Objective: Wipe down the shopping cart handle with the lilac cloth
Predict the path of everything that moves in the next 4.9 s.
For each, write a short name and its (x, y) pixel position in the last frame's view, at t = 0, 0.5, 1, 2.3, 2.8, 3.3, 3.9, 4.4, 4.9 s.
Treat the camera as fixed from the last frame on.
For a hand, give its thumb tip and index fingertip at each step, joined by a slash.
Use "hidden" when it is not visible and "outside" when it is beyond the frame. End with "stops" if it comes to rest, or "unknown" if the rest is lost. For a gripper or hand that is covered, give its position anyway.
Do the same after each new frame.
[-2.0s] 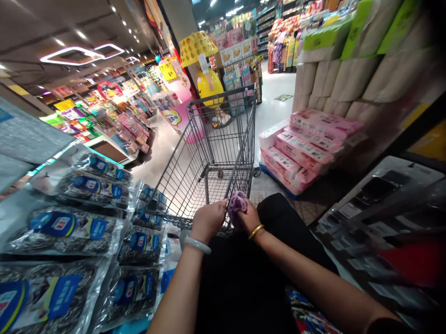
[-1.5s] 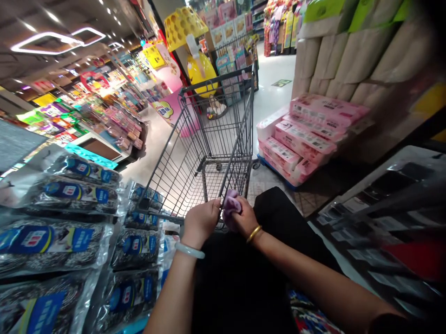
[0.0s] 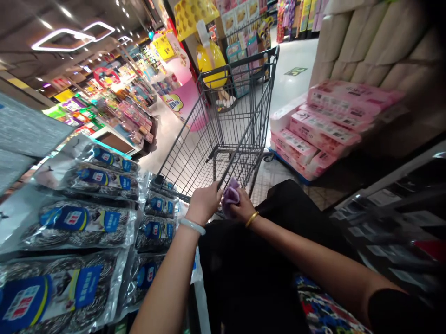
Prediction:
lilac cloth: (231, 197) (231, 205) (233, 205) hidden hidden hidden (240, 181) (235, 169) (249, 154)
dark wire shopping cart: (224, 139) (221, 138) (221, 137) (228, 149) (231, 149) (226, 150) stops
left hand: (223, 190)/(219, 185) (225, 179)/(221, 181) (223, 183)/(220, 183) (219, 207)/(211, 205) (229, 182)/(226, 192) (229, 183)/(226, 195) (228, 184)/(225, 195) (220, 183)/(218, 196) (208, 186)/(206, 196)

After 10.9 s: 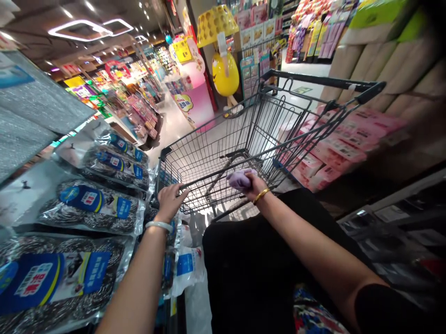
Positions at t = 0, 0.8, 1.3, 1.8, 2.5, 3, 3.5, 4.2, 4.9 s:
lilac cloth: (240, 180) (273, 168) (279, 165) (289, 164) (308, 162) (315, 166) (358, 144) (314, 150) (295, 156)
dark wire shopping cart: (247, 148) (246, 145) (250, 142) (252, 141) (253, 141) (254, 147) (250, 149) (251, 143) (254, 138)
left hand: (186, 191)/(184, 187) (241, 162)/(238, 164) (231, 162)/(228, 164) (238, 152)/(237, 155) (281, 156)/(276, 156) (282, 168)/(272, 163) (281, 165)/(272, 163) (269, 157)/(267, 147) (265, 150)/(255, 149)
right hand: (242, 178)/(244, 176) (274, 165)/(276, 164) (283, 161)/(286, 160) unknown

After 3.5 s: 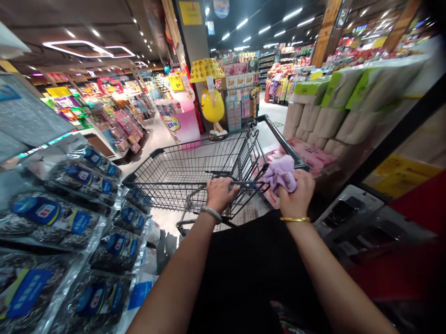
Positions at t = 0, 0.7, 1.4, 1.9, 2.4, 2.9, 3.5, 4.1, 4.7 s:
lilac cloth: (280, 174) (261, 177) (253, 180) (246, 185) (243, 193) (244, 193) (238, 201) (238, 202) (221, 202)
dark wire shopping cart: (215, 173) (216, 167) (221, 163) (224, 162) (222, 164) (222, 165) (224, 164) (225, 167) (218, 172)
left hand: (238, 187)/(232, 185) (229, 180)/(229, 172) (229, 174)/(222, 172) (229, 172)/(223, 173) (230, 172)/(226, 177) (231, 172)/(228, 175) (210, 175)/(206, 181) (213, 178)/(209, 185) (214, 183)/(211, 182)
right hand: (277, 187)/(279, 181) (260, 189)/(259, 183) (251, 186)/(252, 184) (246, 188)/(247, 187) (243, 194)/(243, 191) (244, 195)/(243, 192) (238, 199)/(241, 197) (241, 197)/(243, 197) (221, 194)/(225, 193)

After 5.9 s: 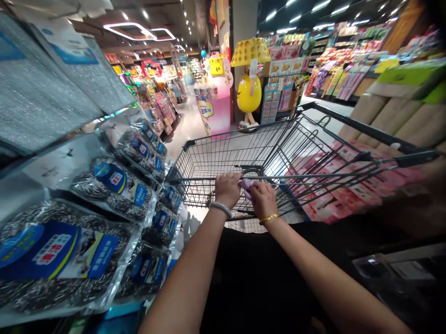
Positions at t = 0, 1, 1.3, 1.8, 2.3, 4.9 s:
lilac cloth: (247, 187) (253, 200) (251, 197) (250, 209) hidden (290, 205)
dark wire shopping cart: (261, 167) (252, 169) (252, 167) (253, 168) (254, 166) (256, 167)
left hand: (241, 182)/(242, 177) (241, 191)/(241, 175) (241, 192)/(241, 176) (242, 193)/(240, 174) (239, 212)/(238, 200) (252, 213)/(252, 202)
right hand: (250, 193)/(247, 190) (259, 202)/(252, 198) (254, 203)/(248, 199) (252, 209)/(248, 207) unknown

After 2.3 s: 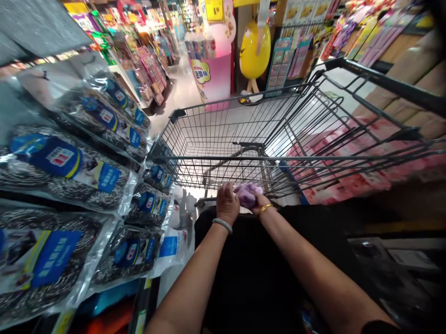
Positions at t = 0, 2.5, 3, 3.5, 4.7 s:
lilac cloth: hidden (293, 190) (312, 179) (383, 147) (309, 148)
dark wire shopping cart: (254, 144) (257, 145) (268, 142) (284, 136) (266, 140)
left hand: (235, 195)/(234, 182) (249, 195)/(249, 184) (261, 185)/(263, 176) (294, 160)/(305, 149) (272, 173)/(269, 155)

